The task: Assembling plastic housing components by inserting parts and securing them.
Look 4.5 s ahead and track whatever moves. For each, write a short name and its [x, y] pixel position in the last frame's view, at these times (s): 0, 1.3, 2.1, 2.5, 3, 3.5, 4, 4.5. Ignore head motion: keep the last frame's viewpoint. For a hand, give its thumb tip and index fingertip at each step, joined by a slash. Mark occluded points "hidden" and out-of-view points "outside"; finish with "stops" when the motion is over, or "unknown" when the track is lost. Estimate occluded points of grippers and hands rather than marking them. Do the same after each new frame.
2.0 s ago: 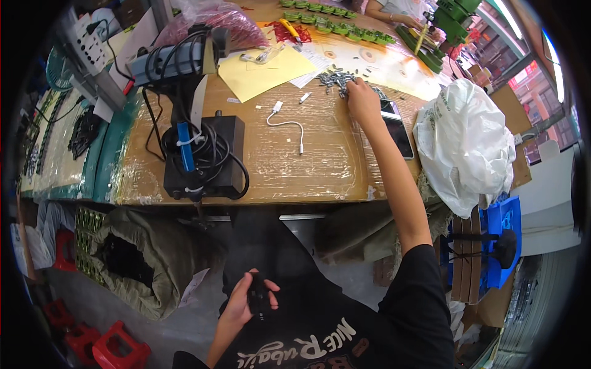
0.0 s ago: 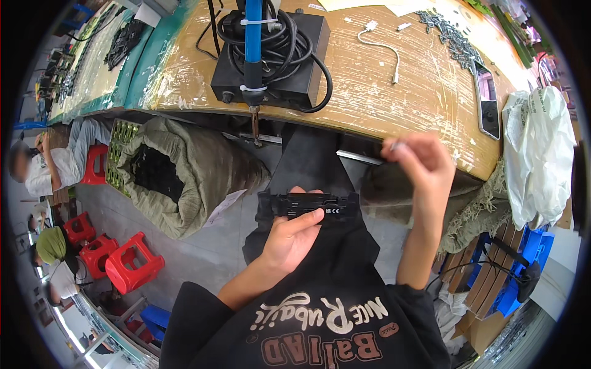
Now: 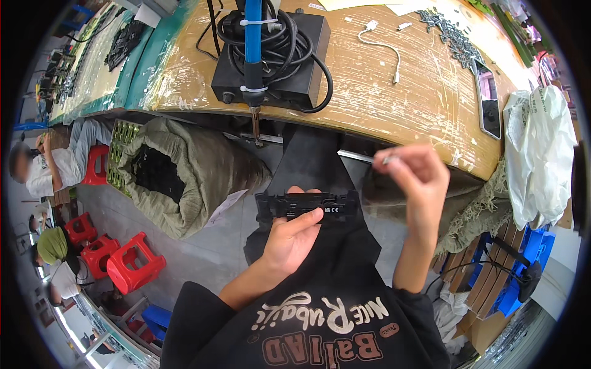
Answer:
black plastic chassis housing: [307, 206] [295, 221] [297, 231] [297, 231] [298, 237] [301, 235] [299, 232] [287, 232]
small silver metal pin: [387, 160] [349, 200] [353, 210] [351, 212] [352, 217] [356, 216] [349, 207] hidden
left hand: [320, 215]/[307, 200] [316, 231]/[285, 218] [319, 240]/[288, 228] [318, 239]/[287, 227] [319, 245]/[288, 233] [325, 246]/[290, 232] [320, 244]/[292, 226] [292, 227]/[322, 210]
right hand: [391, 162]/[397, 154] [347, 206]/[359, 199] [348, 215]/[362, 204] [347, 216]/[362, 207] [348, 219]/[364, 213] [352, 219]/[368, 213] [351, 209]/[362, 194] [329, 198]/[332, 185]

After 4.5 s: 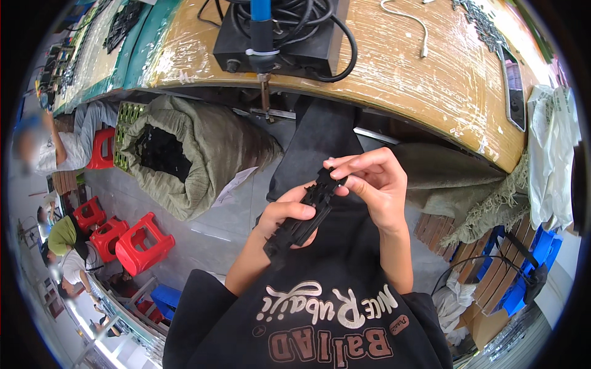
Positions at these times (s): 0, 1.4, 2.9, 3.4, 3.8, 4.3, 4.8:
black plastic chassis housing: [301, 217] [280, 170] [277, 164] [277, 164] [277, 163] [307, 185] [326, 198]
small silver metal pin: hidden hidden hidden hidden hidden [306, 138] [325, 154]
left hand: [306, 212]/[340, 193] [286, 156]/[274, 132] [284, 153]/[271, 129] [284, 152]/[272, 127] [283, 152]/[273, 129] [314, 182]/[306, 149] [334, 195]/[321, 149]
right hand: [348, 181]/[352, 166] [318, 204]/[309, 187] [314, 197]/[307, 172] unknown

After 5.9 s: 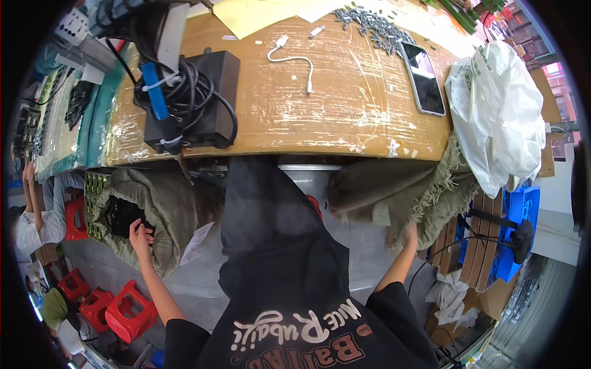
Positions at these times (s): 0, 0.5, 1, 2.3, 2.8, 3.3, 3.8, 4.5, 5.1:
black plastic chassis housing: hidden hidden [144, 229] [141, 244] [251, 252] [214, 270] [216, 280] [210, 284] [205, 278]
small silver metal pin: hidden hidden hidden [409, 103] [306, 215] [269, 257] [258, 255] [251, 263] [242, 250]
left hand: [137, 230]/[136, 225] [153, 230]/[145, 223] [151, 233]/[141, 225] [125, 246]/[115, 241] [234, 240]/[232, 220] [187, 258]/[195, 263] [175, 267]/[192, 291] [164, 278]/[188, 308] [162, 281]/[190, 306]
right hand: [406, 218]/[406, 212] [418, 131]/[422, 120] [375, 45]/[376, 43] [413, 110]/[409, 100] [311, 217]/[310, 209] [273, 258]/[273, 253] [262, 255]/[265, 253] [255, 263]/[259, 260] [249, 251]/[255, 246]

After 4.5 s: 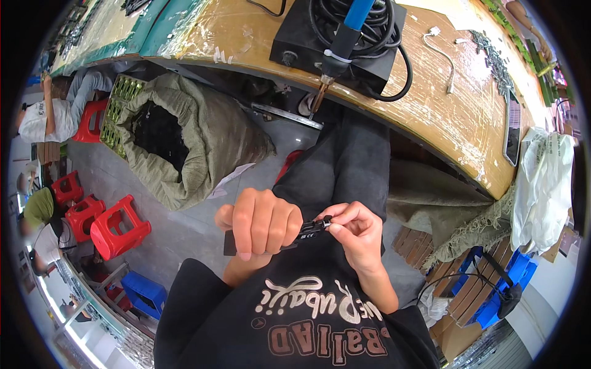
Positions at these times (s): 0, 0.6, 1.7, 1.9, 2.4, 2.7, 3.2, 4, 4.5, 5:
black plastic chassis housing: [280, 235] [282, 227] [307, 173] [308, 171] [308, 170] [307, 170] stops
small silver metal pin: [327, 224] [325, 208] [316, 124] [316, 122] [315, 122] [314, 121] [313, 118] [312, 114] [312, 117] [310, 120]
left hand: [230, 213]/[244, 259] [232, 218]/[257, 259] [319, 153]/[311, 140] [320, 152]/[312, 138] [319, 151]/[311, 139] [320, 150]/[311, 137] stops
right hand: [332, 226]/[337, 225] [332, 211]/[343, 208] [326, 211]/[324, 186] [328, 210]/[327, 190] [327, 211]/[328, 190] [327, 213]/[326, 188] [323, 208]/[325, 184] [328, 204]/[328, 178] [328, 204]/[329, 180] [323, 203]/[327, 181]

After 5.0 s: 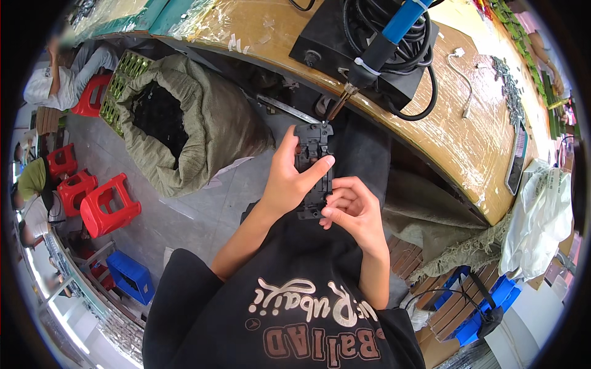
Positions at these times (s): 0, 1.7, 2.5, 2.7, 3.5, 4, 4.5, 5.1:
black plastic chassis housing: hidden hidden [307, 213] [333, 214] [367, 227] [363, 229] stops
left hand: [330, 159]/[318, 139] [162, 127]/[157, 123] [316, 202]/[319, 176] [348, 215]/[350, 189] [371, 234]/[373, 214] [368, 236]/[383, 211] [362, 239]/[383, 215] [361, 238]/[383, 216]
right hand: [326, 210]/[332, 187] [484, 251]/[490, 256] [505, 126]/[507, 124] [506, 146]/[509, 142] [395, 220]/[403, 208] [393, 222]/[404, 217] [390, 228]/[400, 223] [391, 227]/[401, 223]

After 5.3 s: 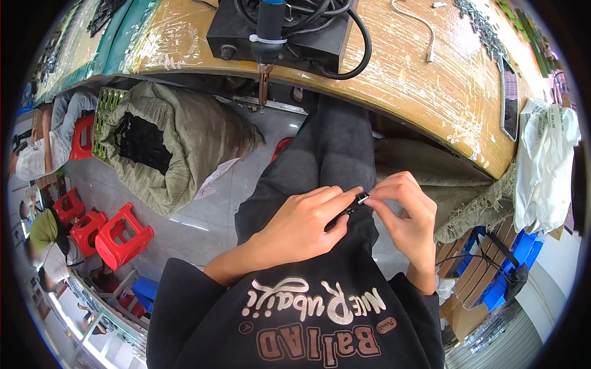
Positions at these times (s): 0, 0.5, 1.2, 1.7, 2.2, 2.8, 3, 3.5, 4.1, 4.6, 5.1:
black plastic chassis housing: [339, 214] [339, 214] [345, 209] [310, 229] [286, 207] [280, 170] [278, 168] [275, 168] stops
small silver metal pin: [363, 199] [364, 199] [362, 198] [345, 208] [314, 162] [279, 114] [277, 111] [274, 111] [275, 104] [272, 103] [272, 109]
left hand: [342, 220]/[360, 191] [341, 219]/[359, 190] [339, 218]/[355, 191] [313, 207]/[329, 185] [296, 194]/[316, 177] [276, 153]/[280, 130] [275, 149]/[277, 127] [275, 147]/[273, 125] [275, 140]/[274, 120] [274, 138]/[271, 120] [273, 144]/[272, 125]
right hand: [372, 203]/[380, 196] [371, 201]/[381, 197] [367, 200]/[377, 194] [348, 207]/[349, 197] [319, 179]/[314, 168] [304, 208]/[301, 183] [301, 207]/[299, 181] [297, 208]/[295, 182] [296, 200]/[295, 175] stops

